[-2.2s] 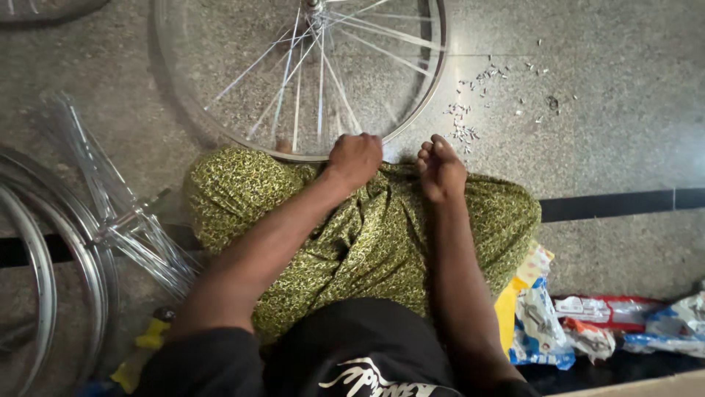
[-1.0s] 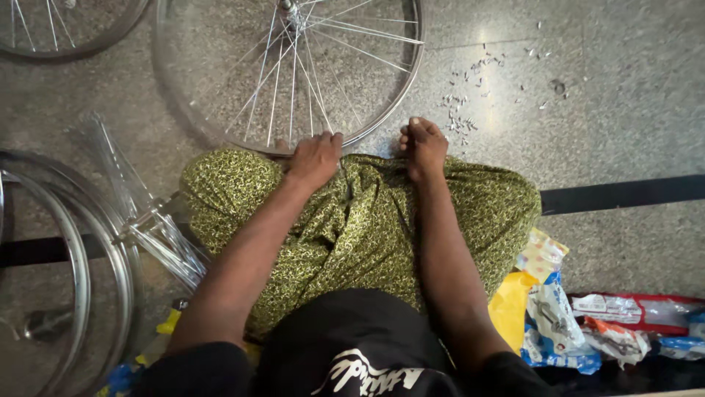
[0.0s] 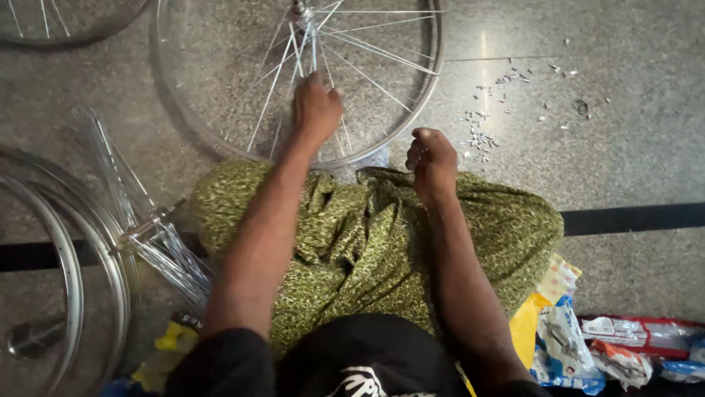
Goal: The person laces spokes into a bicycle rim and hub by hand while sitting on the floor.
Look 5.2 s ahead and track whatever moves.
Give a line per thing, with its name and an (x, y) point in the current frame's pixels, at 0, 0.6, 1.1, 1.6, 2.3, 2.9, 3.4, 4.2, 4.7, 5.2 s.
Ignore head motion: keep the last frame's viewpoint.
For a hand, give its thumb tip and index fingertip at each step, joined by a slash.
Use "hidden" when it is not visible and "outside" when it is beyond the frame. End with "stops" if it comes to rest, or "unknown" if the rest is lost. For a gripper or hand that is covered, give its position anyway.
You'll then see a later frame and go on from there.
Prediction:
partly laced silver bicycle wheel: (301, 28) (304, 21) (308, 23) (302, 21) (308, 43) (304, 48) (304, 45) (320, 33) (320, 34) (328, 29)
left hand: (339, 89)/(325, 82) (352, 60)/(342, 53) (346, 55)/(337, 51) (357, 66)/(350, 68) (378, 136)/(371, 130) (381, 125)/(371, 115) (330, 97)/(311, 73) (379, 120)/(380, 119) (322, 81)/(310, 65) (336, 84)/(328, 90)
right hand: (425, 133)/(415, 133) (443, 57)/(430, 64) (375, 99)/(378, 114) (442, 138)/(440, 129) (391, 159)/(389, 154) (391, 160)/(395, 157) (405, 154)/(404, 146) (439, 133)/(435, 124) (437, 136)/(435, 128) (438, 139)/(439, 128)

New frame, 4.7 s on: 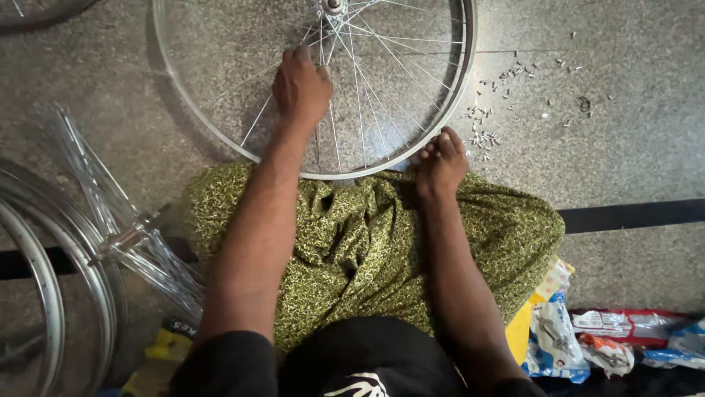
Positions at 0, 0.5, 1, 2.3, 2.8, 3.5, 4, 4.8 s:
partly laced silver bicycle wheel: (322, 24) (330, 19) (335, 22) (333, 24) (331, 23) (333, 27) (336, 24) (332, 40)
left hand: (324, 77)/(311, 59) (338, 79)/(330, 86) (360, 98)/(360, 93) (311, 34)/(310, 15) (295, 4)/(298, 7) (326, 72)/(303, 65) (334, 72)/(327, 69) (331, 151)/(327, 136)

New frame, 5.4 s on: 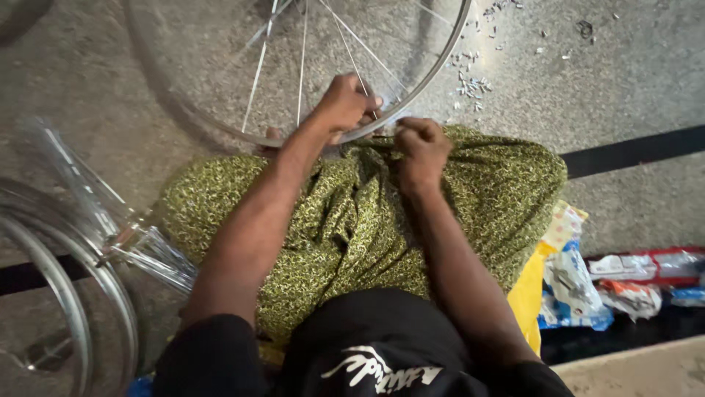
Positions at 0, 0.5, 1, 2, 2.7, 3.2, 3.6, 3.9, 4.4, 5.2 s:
partly laced silver bicycle wheel: (295, 7) (293, 17) (293, 4) outside outside outside outside outside outside outside
left hand: (379, 100)/(372, 99) (386, 98)/(376, 99) (387, 100)/(377, 99) (385, 111)/(382, 111) (383, 106)/(369, 119) (377, 113)/(366, 121) (349, 127)/(352, 131) (350, 131)/(351, 138) (373, 123)/(372, 114) (392, 94)/(389, 100)
right hand: (405, 127)/(405, 122) (387, 129)/(391, 129) (389, 128)/(395, 122) (390, 125)/(396, 124) (387, 127)/(388, 127) (401, 124)/(397, 119) (430, 114)/(429, 102) (431, 111)/(430, 100) (430, 114)/(427, 100) (416, 116)/(414, 106)

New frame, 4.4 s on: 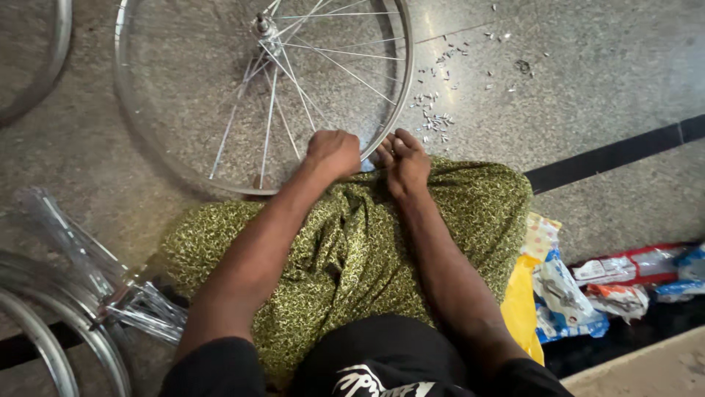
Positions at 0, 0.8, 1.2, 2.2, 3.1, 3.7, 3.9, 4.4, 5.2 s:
partly laced silver bicycle wheel: (267, 44) (260, 51) (258, 54) (257, 52) (257, 51) (253, 45) (253, 44) stops
left hand: (348, 154)/(346, 147) (362, 127)/(360, 132) (364, 127)/(362, 133) (362, 127)/(359, 135) (361, 128)/(359, 135) (360, 128)/(350, 135) (359, 129)/(351, 133) (363, 134)/(358, 139) (358, 133)/(348, 145)
right hand: (399, 141)/(395, 130) (385, 144)/(383, 136) (370, 145)/(372, 143) (370, 148)/(372, 143) (368, 147)/(370, 143) (361, 146)/(360, 145) stops

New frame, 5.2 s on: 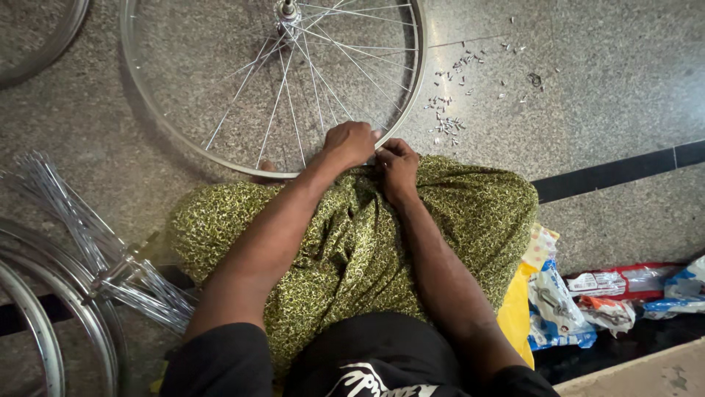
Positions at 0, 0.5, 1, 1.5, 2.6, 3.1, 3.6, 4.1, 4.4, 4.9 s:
partly laced silver bicycle wheel: (280, 31) (283, 31) (285, 27) (307, 45) (307, 44) (317, 51) (318, 38) (281, 52) stops
left hand: (373, 133)/(361, 145) (375, 138)/(367, 142) (271, 71)/(255, 57) (324, 108)/(320, 116) (302, 81)/(296, 67) (351, 148)/(344, 145) (371, 149)/(366, 147) (375, 128)/(368, 131) (379, 128)/(369, 133) (374, 135)/(364, 140)
right hand: (378, 149)/(377, 146) (409, 139)/(403, 133) (381, 154)/(377, 148) (433, 121)/(433, 116) (363, 149)/(361, 158) (395, 151)/(387, 145) (441, 118)/(435, 116) (387, 158)/(388, 152) (382, 156)/(386, 151) (378, 154)/(387, 151)

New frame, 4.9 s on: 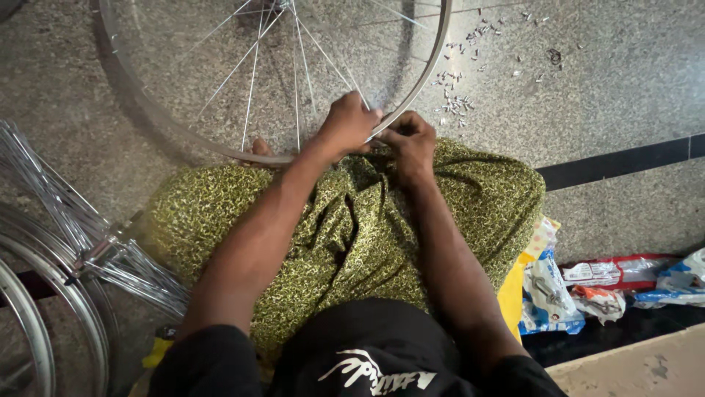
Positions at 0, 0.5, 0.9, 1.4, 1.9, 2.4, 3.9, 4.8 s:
partly laced silver bicycle wheel: (279, 11) (274, 4) (271, 2) outside (264, 2) (263, 5) (263, 6) (269, 9)
left hand: (377, 112)/(366, 117) (375, 123)/(363, 129) (378, 120)/(369, 122) (380, 118)/(370, 122) (353, 108)/(343, 92) (344, 93)/(339, 96) (382, 104)/(384, 107) (385, 107)/(387, 111)
right hand: (380, 134)/(391, 131) (378, 140)/(386, 135) (377, 137)/(386, 133) (380, 137)/(389, 134) (372, 140)/(376, 140) (363, 141)/(365, 139) (408, 122)/(407, 118) (390, 130)/(394, 127)

